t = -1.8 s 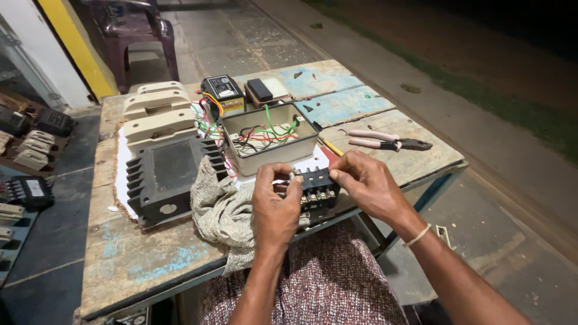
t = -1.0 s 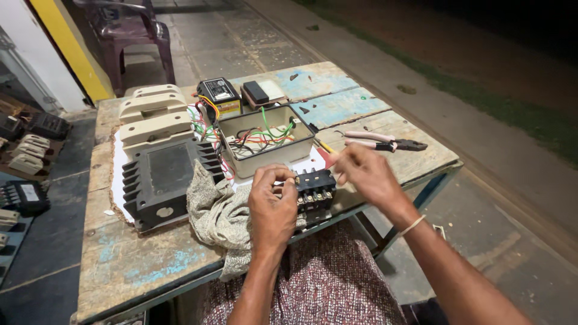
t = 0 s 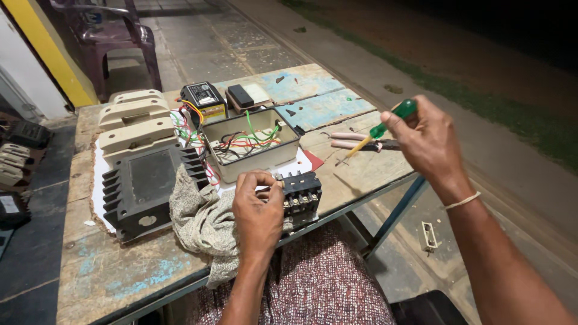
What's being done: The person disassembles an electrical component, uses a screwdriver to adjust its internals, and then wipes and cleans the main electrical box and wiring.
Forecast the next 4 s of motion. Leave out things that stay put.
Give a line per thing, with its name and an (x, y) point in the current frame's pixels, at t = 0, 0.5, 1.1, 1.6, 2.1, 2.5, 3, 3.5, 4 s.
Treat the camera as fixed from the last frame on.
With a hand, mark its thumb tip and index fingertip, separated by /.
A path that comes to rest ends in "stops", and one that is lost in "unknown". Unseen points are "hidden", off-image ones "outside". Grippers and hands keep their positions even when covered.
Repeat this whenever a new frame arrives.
black contactor block: (301, 193) (302, 193) (311, 185) (312, 186) (312, 186) (307, 189) (302, 192) stops
green-handled screwdriver with yellow shaft: (376, 134) (358, 136) (367, 116) (364, 114) (359, 111) (353, 111) (349, 114) (344, 110) (352, 117)
left hand: (278, 181)/(276, 184) (282, 192)/(279, 173) (319, 195)/(313, 172) (320, 194)/(315, 172) (320, 193)/(315, 172) (314, 198)/(302, 166) (309, 200)/(290, 168) (290, 202)/(268, 172) (295, 210)/(272, 171)
right hand: (385, 118)/(399, 124) (341, 147)/(340, 152) (348, 128)/(343, 133) (345, 129)/(336, 126) (342, 131)/(331, 129) (331, 141)/(332, 134) (323, 143)/(333, 135) (321, 142)/(330, 133) (324, 145)/(331, 135)

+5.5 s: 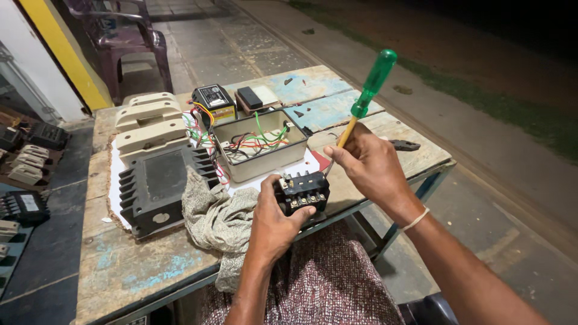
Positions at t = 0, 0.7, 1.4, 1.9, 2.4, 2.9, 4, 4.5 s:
green-handled screwdriver with yellow shaft: (357, 115) (358, 120) (365, 119) (367, 124) (366, 137) (360, 147) (332, 136) (343, 142)
left hand: (314, 210)/(278, 174) (312, 215)/(296, 180) (310, 214)/(285, 175) (309, 213)/(282, 177) stops
right hand: (331, 152)/(342, 148) (328, 150)/(333, 145) (333, 148)/(333, 139) (336, 148)/(336, 142) (329, 161)/(326, 159) (319, 171)/(318, 167) (294, 168)/(307, 160) (300, 167)/(309, 158)

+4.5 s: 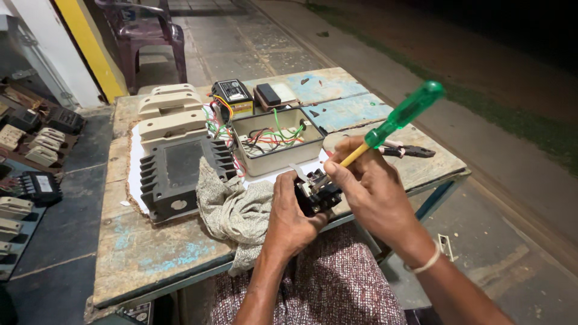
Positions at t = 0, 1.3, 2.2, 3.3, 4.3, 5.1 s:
green-handled screwdriver with yellow shaft: (369, 143) (369, 142) (371, 143) (363, 146) (358, 141) (398, 140)
right hand: (325, 164)/(333, 156) (327, 163)/(332, 159) (328, 162)/(329, 154) (325, 168)/(327, 163) (319, 163)/(326, 158) (375, 157)/(369, 153)

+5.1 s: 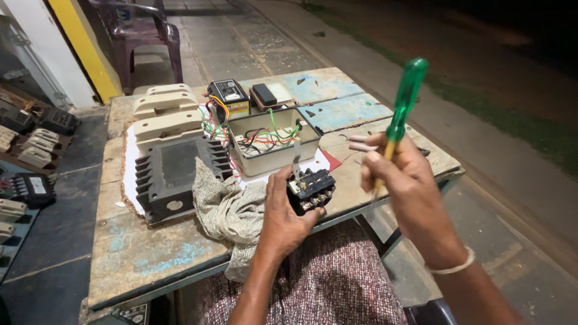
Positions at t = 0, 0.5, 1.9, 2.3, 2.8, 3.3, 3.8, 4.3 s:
black contactor block: (312, 190) (295, 171) (293, 181) (293, 181) (294, 182) (296, 183) stops
green-handled screwdriver with yellow shaft: (394, 137) (395, 168) (377, 224) (374, 225) (376, 228) (379, 227) (381, 222) (381, 219)
left hand: (322, 211)/(294, 165) (297, 192)/(283, 150) (308, 195)/(281, 167) (310, 196)/(283, 168) (309, 197)/(283, 168) (307, 205)/(284, 172) (308, 206)/(283, 172) (307, 207)/(287, 174)
right hand: (370, 155)/(365, 151) (391, 176)/(382, 170) (388, 244)/(390, 217) (380, 245)/(383, 219) (381, 248)/(386, 222) (385, 242)/(385, 217) (395, 247)/(382, 214) (395, 234)/(386, 215)

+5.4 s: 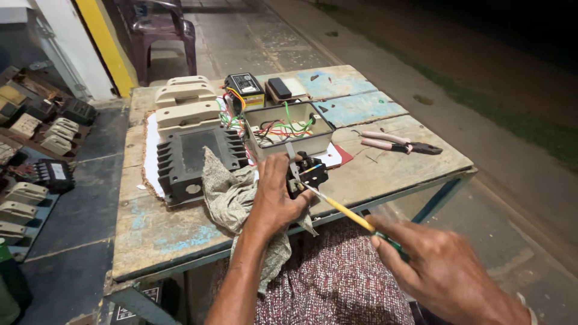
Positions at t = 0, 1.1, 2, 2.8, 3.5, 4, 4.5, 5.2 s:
black contactor block: (307, 174) (307, 176) (310, 176) (310, 177) (305, 172) (295, 176) (296, 173) (295, 170)
green-handled screwdriver with yellow shaft: (368, 227) (355, 234) (365, 237) (365, 236) (372, 214) (291, 130) (332, 162) (318, 171)
left hand: (313, 195)/(298, 160) (316, 195)/(300, 162) (316, 199)/(299, 168) (317, 200)/(297, 172) (315, 196)/(294, 163) (306, 194)/(289, 164) (300, 195)/(288, 155) (293, 189)/(286, 153)
right hand: (376, 245)/(370, 217) (367, 259)/(359, 230) (372, 249)/(375, 241) (369, 246)/(376, 235) (378, 216)/(373, 215) (280, 140)/(278, 148) (311, 177)/(314, 177) (302, 190)/(305, 191)

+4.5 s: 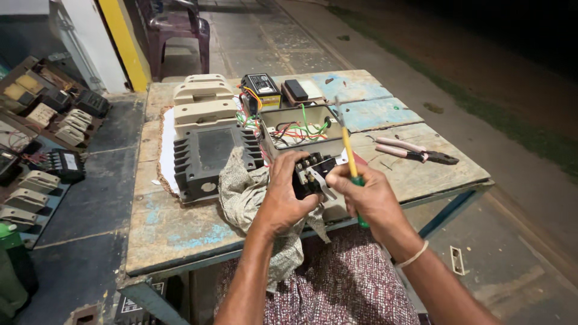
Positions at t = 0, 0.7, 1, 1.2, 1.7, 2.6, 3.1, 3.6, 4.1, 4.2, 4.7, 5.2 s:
black contactor block: (313, 175) (312, 172) (312, 172) (312, 171) (313, 172) (314, 171) (312, 169) (334, 158) (334, 171) stops
green-handled screwdriver with yellow shaft: (351, 165) (336, 174) (330, 176) (331, 177) (331, 175) (336, 174) (347, 165) (356, 171) (362, 171) (360, 172) (358, 174) (356, 175)
left hand: (317, 198)/(306, 157) (310, 192)/(304, 154) (306, 189)/(302, 155) (304, 187)/(303, 156) (302, 186)/(302, 156) (303, 185)/(305, 155) (324, 191)/(305, 152) (336, 181)/(334, 138) (346, 205)/(312, 145) (344, 215)/(313, 140) stops
right hand: (330, 180)/(332, 180) (318, 193)/(321, 193) (314, 196)/(316, 199) (312, 194)/(321, 200) (313, 194)/(325, 199) (312, 194)/(327, 198) (333, 167)/(332, 163) (358, 157)/(344, 154) (356, 164)/(350, 146) (355, 168)/(345, 151) (356, 165)/(338, 159) (355, 164)/(335, 162)

